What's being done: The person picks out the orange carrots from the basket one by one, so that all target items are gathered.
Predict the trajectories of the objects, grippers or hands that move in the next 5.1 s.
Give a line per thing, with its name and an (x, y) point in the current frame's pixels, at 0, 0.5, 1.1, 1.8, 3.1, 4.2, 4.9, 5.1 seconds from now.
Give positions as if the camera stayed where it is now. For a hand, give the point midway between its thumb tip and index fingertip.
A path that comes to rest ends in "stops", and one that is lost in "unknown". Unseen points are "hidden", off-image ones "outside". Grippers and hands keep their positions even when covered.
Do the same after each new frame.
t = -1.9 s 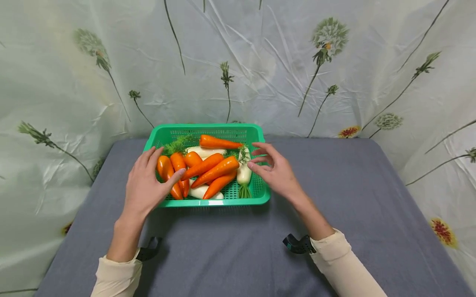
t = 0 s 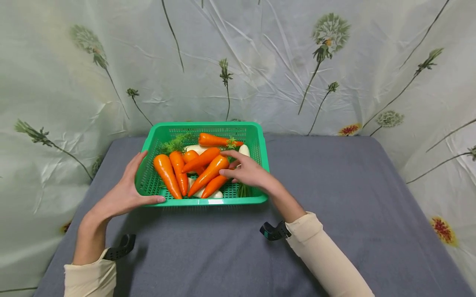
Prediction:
orange carrot: (210, 173) (206, 175) (212, 170) (225, 158) (264, 149) (279, 155) (278, 159) (277, 160)
right hand: (216, 163) (206, 166) (215, 159) (230, 143) (266, 130) (281, 137) (278, 143) (278, 144)

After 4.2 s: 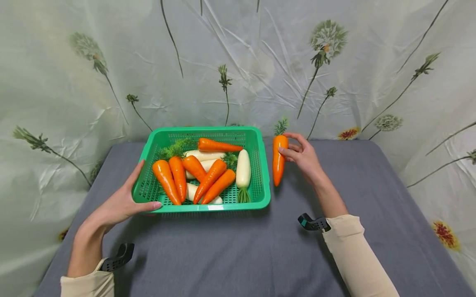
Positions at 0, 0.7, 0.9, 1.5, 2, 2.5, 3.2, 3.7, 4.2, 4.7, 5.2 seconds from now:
right hand: (280, 141) (278, 147) (278, 148) (277, 152) (275, 155) (277, 155) (281, 153) (281, 149) (274, 144) (266, 144) (257, 147)

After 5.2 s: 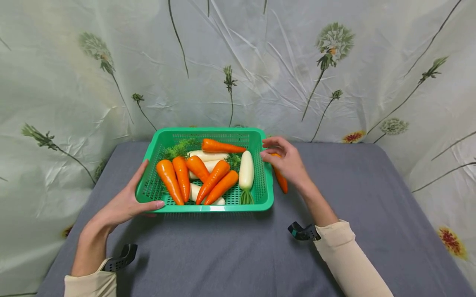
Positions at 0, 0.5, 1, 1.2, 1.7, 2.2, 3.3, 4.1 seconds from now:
right hand: (261, 149) (246, 154) (238, 156) (236, 157) (228, 160) (224, 164) (215, 167) (213, 167)

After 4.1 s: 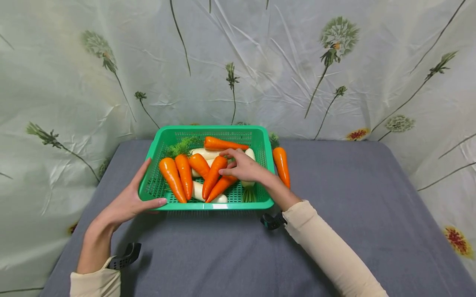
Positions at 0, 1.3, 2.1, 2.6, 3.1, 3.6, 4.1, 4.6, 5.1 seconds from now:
orange carrot: (213, 176) (212, 179) (213, 175) (220, 168) (231, 165) (241, 162) (256, 155) (268, 151) (277, 151)
right hand: (216, 165) (215, 166) (218, 159) (223, 145) (233, 142) (241, 139) (254, 129) (268, 126) (276, 127)

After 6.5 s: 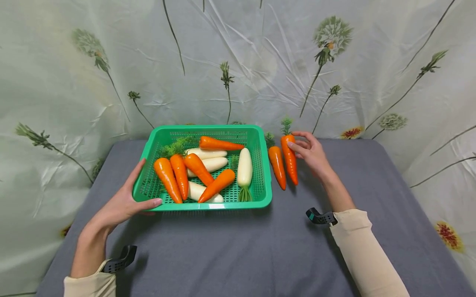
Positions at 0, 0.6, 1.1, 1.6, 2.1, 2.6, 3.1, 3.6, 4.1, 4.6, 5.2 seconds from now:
right hand: (289, 138) (292, 144) (291, 148) (290, 149) (290, 150) (292, 149) (290, 143) (281, 145) (272, 147) (265, 149) (253, 151)

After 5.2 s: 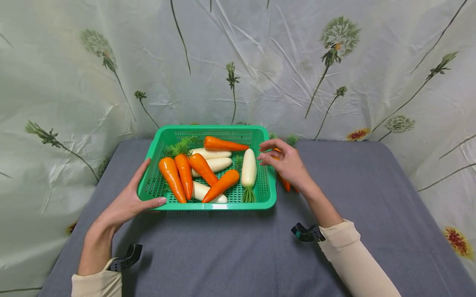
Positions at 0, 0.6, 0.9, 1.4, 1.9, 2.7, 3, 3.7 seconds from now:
orange carrot: (222, 185) (222, 185) (222, 185) (222, 185) (222, 185) (222, 184) (221, 183) (229, 175)
right hand: (258, 152) (246, 158) (240, 162) (234, 163) (230, 165) (222, 175) (217, 176) (217, 168)

